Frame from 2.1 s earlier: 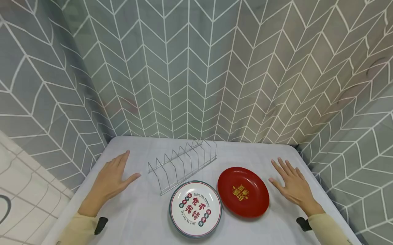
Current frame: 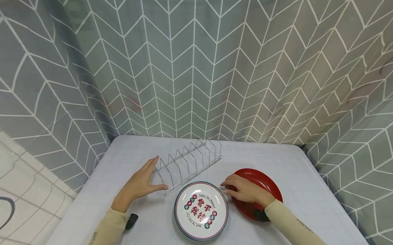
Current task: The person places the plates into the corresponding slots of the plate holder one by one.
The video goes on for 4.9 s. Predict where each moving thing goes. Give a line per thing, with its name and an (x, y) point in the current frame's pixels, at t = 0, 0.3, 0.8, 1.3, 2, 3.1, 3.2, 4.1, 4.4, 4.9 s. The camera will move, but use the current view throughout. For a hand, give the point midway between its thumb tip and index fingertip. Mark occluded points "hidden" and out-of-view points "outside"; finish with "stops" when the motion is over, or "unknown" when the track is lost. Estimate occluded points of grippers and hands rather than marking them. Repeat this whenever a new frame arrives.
red plate with gold characters: (257, 193) (265, 188) (270, 187) stops
white plate with red characters and colored dots: (201, 210) (201, 210) (201, 210) (202, 210) (217, 194) (201, 155) (198, 154) (175, 153) (171, 156) (169, 161)
right hand: (221, 192) (232, 189) (218, 190) (215, 194) (232, 178) (219, 143) (216, 144) (184, 143) (176, 148) (174, 155)

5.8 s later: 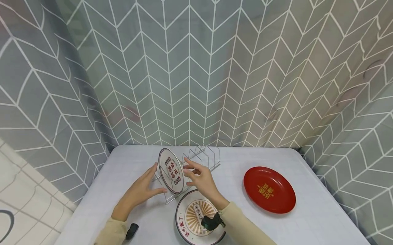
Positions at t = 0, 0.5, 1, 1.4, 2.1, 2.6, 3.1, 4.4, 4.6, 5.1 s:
white plate with orange sunburst: (199, 217) (199, 217) (199, 217) (201, 215) (202, 215) (203, 214) (211, 208) (222, 173) (218, 162) (200, 154)
right hand: (183, 166) (209, 181) (211, 195) (211, 200) (211, 199) (212, 198) (221, 190) (238, 163) (235, 153) (214, 145)

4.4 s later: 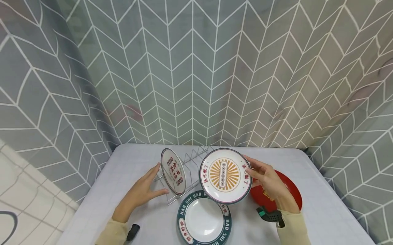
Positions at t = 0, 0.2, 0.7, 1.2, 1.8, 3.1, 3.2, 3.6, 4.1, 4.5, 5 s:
white plate with orange sunburst: (225, 176) (222, 164) (203, 155) (190, 158) (185, 165) stops
right hand: (243, 164) (240, 155) (217, 146) (200, 148) (186, 157) (193, 164) (194, 165) (209, 172) (215, 191) (215, 203) (215, 204)

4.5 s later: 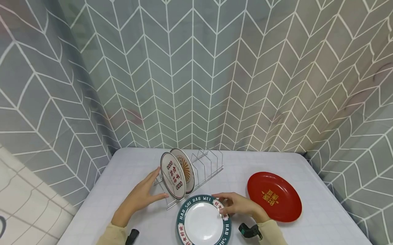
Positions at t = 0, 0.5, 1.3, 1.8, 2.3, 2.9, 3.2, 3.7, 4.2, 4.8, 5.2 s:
white plate with lettered teal rim: (203, 223) (204, 223) (212, 220) (220, 210) (223, 195) (218, 157) (207, 158) (196, 161) (194, 165) stops
right hand: (214, 206) (215, 207) (221, 202) (231, 190) (239, 178) (233, 146) (219, 146) (202, 151) (196, 157) (194, 158) (213, 172)

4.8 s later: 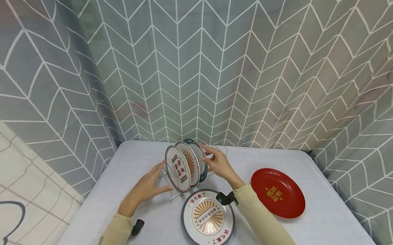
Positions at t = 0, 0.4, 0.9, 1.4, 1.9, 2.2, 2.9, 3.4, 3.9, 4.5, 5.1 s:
larger white plate with orange sunburst: (208, 217) (208, 217) (208, 217) (212, 217) (221, 210) (227, 202) (235, 188) (229, 153) (215, 151) (209, 155) (206, 156)
right hand: (199, 153) (219, 167) (215, 198) (218, 201) (229, 193) (234, 186) (250, 174) (246, 143) (228, 141) (213, 147) (209, 149)

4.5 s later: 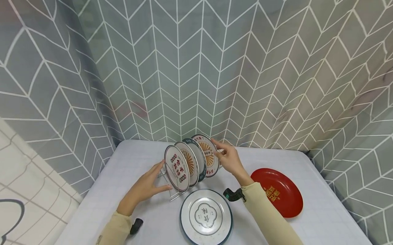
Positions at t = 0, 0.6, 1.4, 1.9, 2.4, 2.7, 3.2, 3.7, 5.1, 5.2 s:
blue-rimmed white plate with dark emblem: (206, 217) (206, 217) (206, 217) (206, 217) (206, 217) (206, 212) (209, 212) (221, 209) (232, 141) (230, 140)
right hand: (212, 147) (208, 148) (215, 165) (217, 191) (214, 196) (214, 199) (215, 200) (219, 194) (245, 123) (245, 122)

